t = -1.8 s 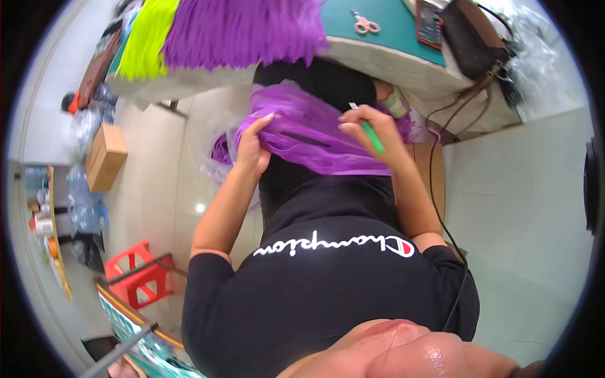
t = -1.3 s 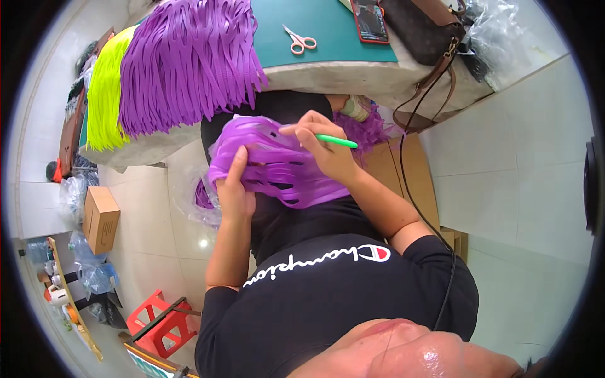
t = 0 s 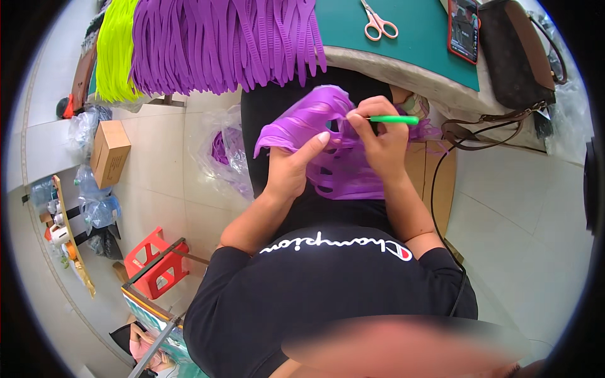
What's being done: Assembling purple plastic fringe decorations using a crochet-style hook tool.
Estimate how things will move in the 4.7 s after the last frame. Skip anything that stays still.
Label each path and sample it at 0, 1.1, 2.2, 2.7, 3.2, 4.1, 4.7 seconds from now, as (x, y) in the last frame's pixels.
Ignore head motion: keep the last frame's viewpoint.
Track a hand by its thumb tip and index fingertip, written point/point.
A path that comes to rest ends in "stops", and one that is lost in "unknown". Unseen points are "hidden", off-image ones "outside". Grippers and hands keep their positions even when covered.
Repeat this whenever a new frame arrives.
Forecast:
purple slotted strap sheet: (321, 142) (307, 132) (317, 131) (316, 130) (328, 136) (248, 129) (226, 134)
green-handled hook tool: (386, 119) (531, 197) (382, 115) (395, 112) (402, 125) (483, 165) (349, 139)
small purple plastic scrap: hidden hidden hidden hidden (362, 109) (485, 111) hidden
left hand: (328, 135)/(325, 114) (222, 125)/(236, 109) (323, 119)/(326, 105) (320, 117)/(317, 101) (307, 128)/(308, 110) (164, 164)/(159, 126) (122, 181)/(131, 123)
right hand: (357, 113)/(363, 111) (538, 179)/(535, 174) (361, 111)/(357, 109) (367, 111)/(363, 110) (386, 96)/(383, 100) (458, 136)/(474, 153) (327, 134)/(346, 131)

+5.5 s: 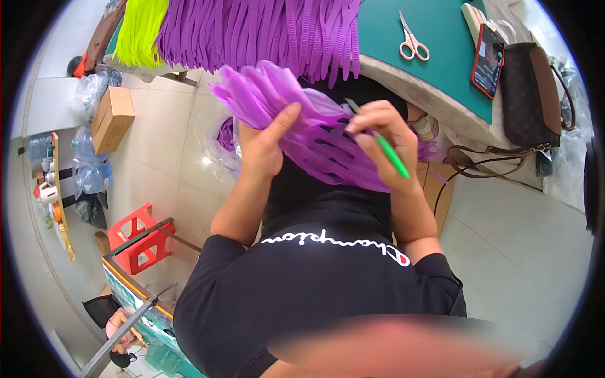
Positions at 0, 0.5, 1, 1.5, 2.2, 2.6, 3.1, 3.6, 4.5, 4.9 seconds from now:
purple slotted strap sheet: (312, 132) (312, 123) (312, 124) (323, 131) (313, 135) (308, 136) (315, 137) (328, 150) (308, 139) (306, 140)
green-handled hook tool: (382, 145) (378, 107) (375, 108) (391, 121) (381, 141) (356, 157) (382, 123) (416, 144) (368, 140) (367, 143)
left hand: (293, 106)/(279, 85) (309, 101)/(304, 87) (308, 100)/(296, 85) (314, 110)/(311, 101) (307, 108)/(309, 105) (305, 103)/(305, 102) (296, 103)/(294, 102) (289, 119)/(288, 104) (305, 123)/(303, 107) (307, 122)/(297, 101)
right hand: (373, 138)/(364, 123) (351, 100)/(349, 97) (347, 100)/(346, 95) (366, 81)/(365, 76) (351, 114)/(352, 107) (328, 133)/(330, 124) (342, 122)/(347, 118) (385, 153)/(407, 144) (365, 120)/(345, 144) (360, 124)/(343, 147)

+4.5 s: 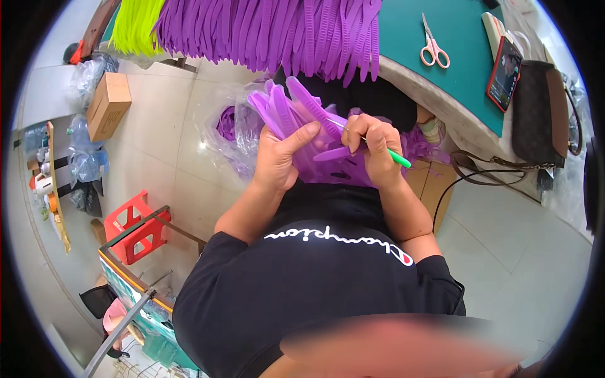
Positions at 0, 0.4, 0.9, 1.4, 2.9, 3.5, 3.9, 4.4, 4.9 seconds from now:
purple slotted strap sheet: (317, 142) (315, 143) (316, 144) (346, 153) (326, 144) (329, 151) (332, 149) (318, 147) (315, 140)
green-handled hook tool: (380, 148) (378, 151) (379, 153) (463, 125) (389, 108) (416, 136) (426, 135) (384, 154) (378, 154)
left hand: (314, 125)/(312, 106) (316, 123)/(307, 100) (317, 124)/(303, 100) (312, 170)/(318, 147) (322, 126)/(319, 115) (291, 114)/(282, 101) (300, 131)/(304, 112) (319, 132)/(316, 114) (321, 133)/(316, 113)
right hand: (380, 129)/(354, 149) (374, 132)/(352, 152) (370, 134)/(350, 153) (471, 90)/(436, 102) (382, 95)/(364, 90) (394, 133)/(389, 132) (427, 118)/(403, 124) (371, 147)/(362, 162) (358, 144)/(353, 160)

